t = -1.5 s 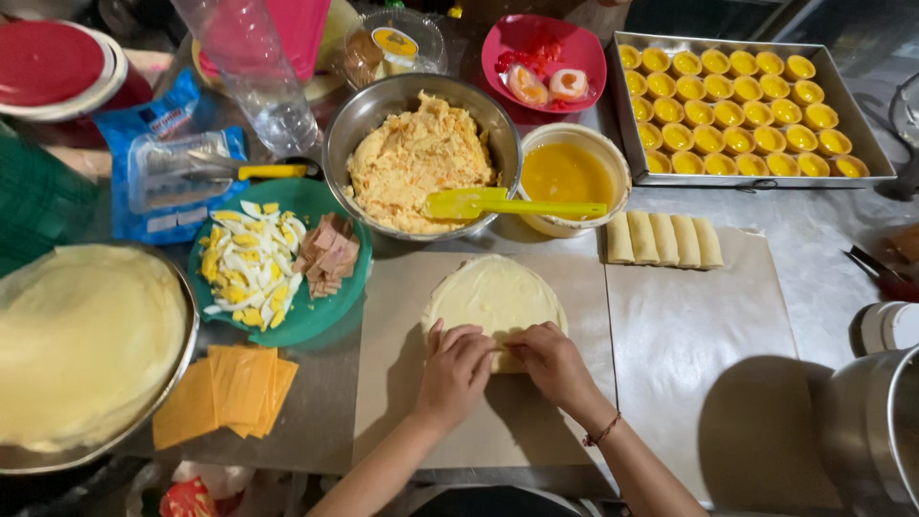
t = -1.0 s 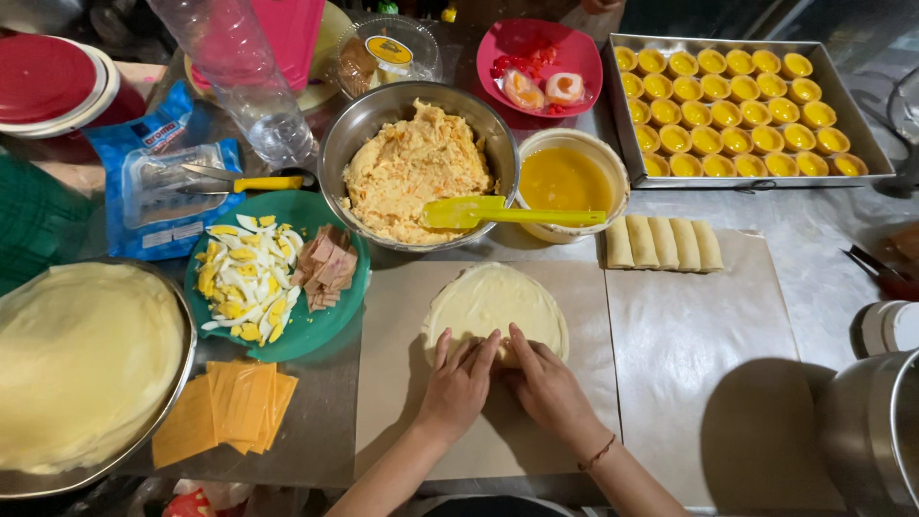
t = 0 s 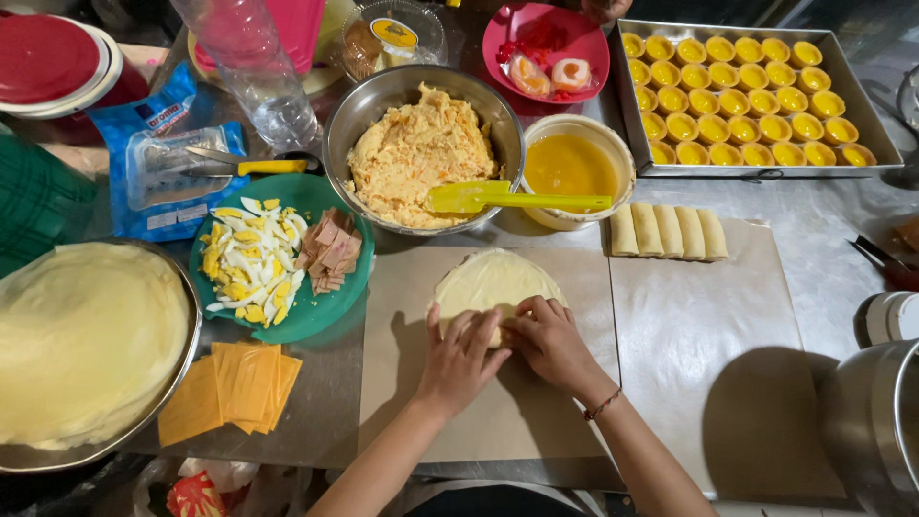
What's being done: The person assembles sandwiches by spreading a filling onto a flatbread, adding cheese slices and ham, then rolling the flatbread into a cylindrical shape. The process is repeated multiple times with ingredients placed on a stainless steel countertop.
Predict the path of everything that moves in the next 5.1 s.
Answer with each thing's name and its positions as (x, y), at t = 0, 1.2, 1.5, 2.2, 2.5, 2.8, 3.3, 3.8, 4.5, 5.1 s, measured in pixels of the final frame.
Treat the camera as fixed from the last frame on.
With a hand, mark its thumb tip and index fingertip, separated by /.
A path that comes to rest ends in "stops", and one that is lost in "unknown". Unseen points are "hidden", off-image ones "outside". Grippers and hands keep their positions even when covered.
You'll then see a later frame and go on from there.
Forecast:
thin pale flatbread wrapper: (497, 293) (501, 297) (499, 299) (496, 298) (496, 298) (497, 301) (489, 300) (479, 294) (483, 305) (498, 312)
left hand: (507, 351)/(501, 306) (495, 348)/(490, 289) (490, 385)/(457, 324) (498, 381)/(463, 319) (498, 379)/(462, 320) (497, 382)/(460, 321) (509, 391)/(482, 326) (503, 380)/(479, 321) (505, 374)/(466, 324) (510, 367)/(468, 325)
right hand: (513, 341)/(506, 327) (512, 352)/(530, 289) (522, 382)/(543, 329) (508, 367)/(533, 316) (508, 366)/(532, 316) (551, 335)/(571, 321) (543, 306)/(546, 312) (508, 329)/(493, 303) (538, 249)/(536, 236) (446, 306)/(419, 316)

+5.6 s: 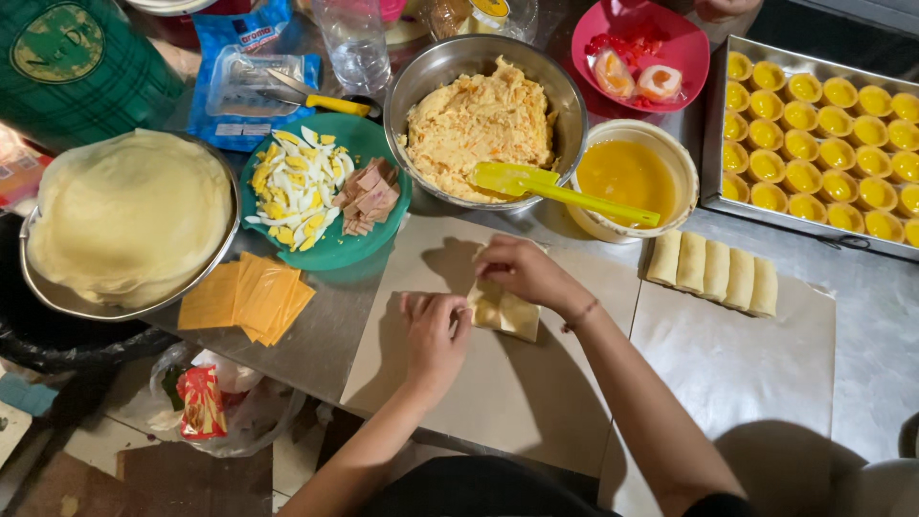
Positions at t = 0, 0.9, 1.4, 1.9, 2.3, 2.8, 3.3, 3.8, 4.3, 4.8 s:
thin pale flatbread wrapper: (504, 304) (513, 281) (512, 282) (516, 284) (515, 286) (517, 283) (513, 282) (509, 294) (514, 285) (516, 283)
yellow-green spatula: (560, 192) (560, 192) (560, 192) (567, 165) (554, 133) (553, 142) stops
left hand: (469, 315)/(464, 306) (525, 330)/(520, 323) (532, 337)/(534, 316) (502, 354)/(504, 314) (505, 322)/(500, 321) (519, 320)/(516, 320) (512, 349)/(518, 316) stops
right hand: (483, 281)/(476, 275) (544, 269)/(547, 248) (508, 232)/(507, 221) (615, 164)/(612, 172) (566, 138)/(565, 133) (625, 190)/(627, 181) (592, 193)/(597, 204) (505, 273)/(486, 241) (567, 283)/(551, 243) (568, 233)/(566, 227)

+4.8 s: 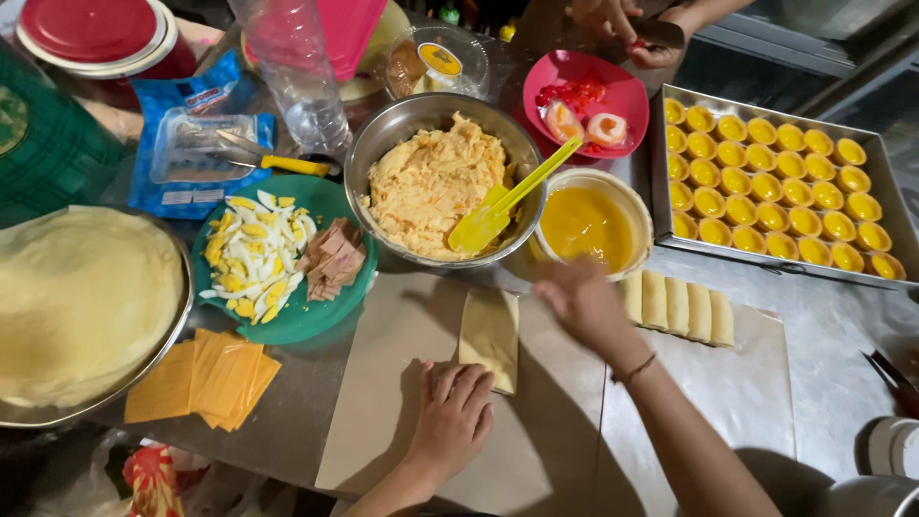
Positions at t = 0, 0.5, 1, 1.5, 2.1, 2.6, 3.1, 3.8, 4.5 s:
thin pale flatbread wrapper: (490, 336) (488, 337) (492, 338) (492, 326) (491, 325) (492, 320) (491, 318) (493, 311) (504, 297)
left hand: (488, 406)/(493, 377) (489, 407)/(493, 378) (485, 397)/(476, 336) (491, 372)/(491, 314) (479, 354)/(468, 298) (482, 336)/(470, 289) (477, 319)/(474, 273) (479, 323)/(480, 268) (504, 312)/(502, 293)
right hand: (538, 289)/(534, 278) (518, 362)/(502, 309) (496, 395)/(502, 336) (495, 359)/(492, 344) (494, 365)/(512, 308) (495, 345)/(503, 291) (512, 321)/(511, 275) (498, 330)/(506, 279) (528, 287)/(521, 271)

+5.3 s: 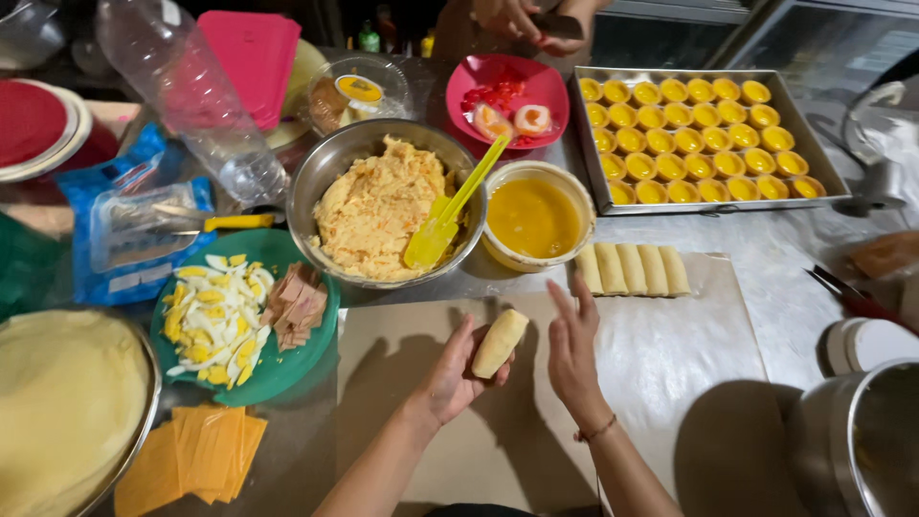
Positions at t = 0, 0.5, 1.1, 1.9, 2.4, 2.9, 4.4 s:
thin pale flatbread wrapper: (498, 343) (574, 354) (706, 274) stops
left hand: (468, 313)/(513, 335) (518, 405)/(516, 355) (481, 369)/(497, 348) (496, 397)/(493, 346) (439, 454)/(427, 403) outside/(67, 513) outside
right hand: (561, 318)/(550, 282) (579, 355)/(576, 349) (711, 269)/(711, 265) (712, 276)/(707, 260) (700, 283)/(721, 272) (325, 377)/(312, 356) (6, 431)/outside

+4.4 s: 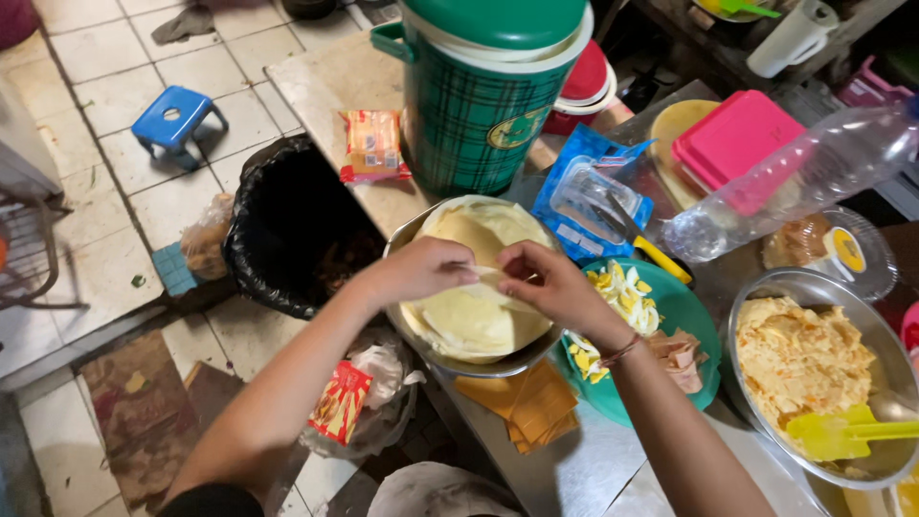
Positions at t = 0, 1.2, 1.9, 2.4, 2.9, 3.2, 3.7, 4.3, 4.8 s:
thin pale flatbread wrapper: (478, 297) (654, 240) outside outside outside outside outside stops
yellow-green spatula: (879, 431) (879, 431) (879, 431) (879, 431) (879, 431) (879, 431) (883, 468) outside (869, 460)
left hand: (474, 284)/(468, 284) (628, 224)/(631, 219) outside outside outside outside outside outside outside
right hand: (500, 290)/(498, 264) (711, 270)/(710, 264) outside outside outside outside/(909, 431) (900, 496)/(891, 471) outside/(913, 483) (882, 465)/(868, 440)

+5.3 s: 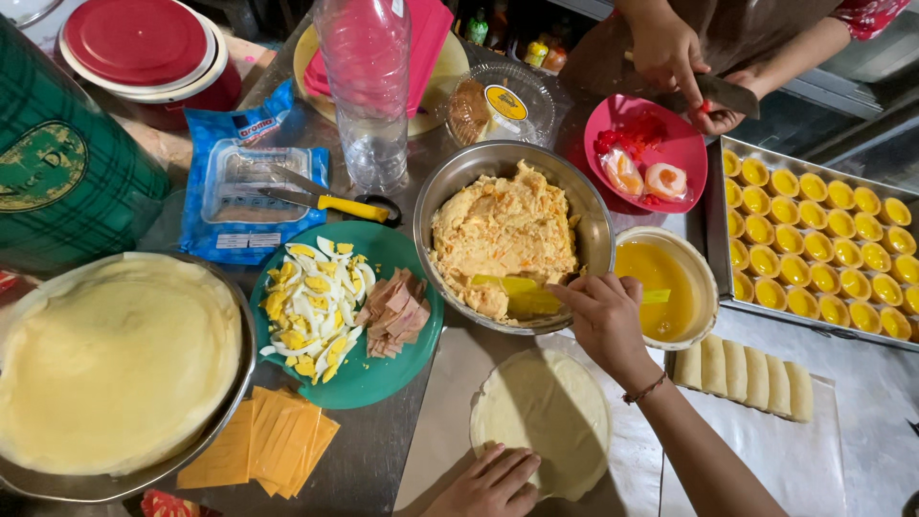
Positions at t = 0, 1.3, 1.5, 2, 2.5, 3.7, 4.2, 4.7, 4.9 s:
yellow-green spatula: (563, 293) (561, 294) (561, 296) (560, 296) (549, 310) (632, 481) (608, 457) (615, 467) (599, 467)
left hand: (526, 488)/(526, 491) (521, 493)/(527, 487) (525, 495)/(526, 490) (520, 492)/(526, 492) (524, 495)/(531, 492) (546, 512)/(540, 512) (526, 498)/(535, 496) (524, 499)/(527, 504) (526, 502)/(529, 504)
right hand: (576, 298)/(548, 287) (572, 293)/(550, 285) (576, 297)/(549, 288) (580, 302)/(547, 290) (561, 311)/(546, 300) (655, 487)/(634, 481) (626, 458)/(607, 446) (624, 472)/(609, 462) (612, 469)/(594, 458)

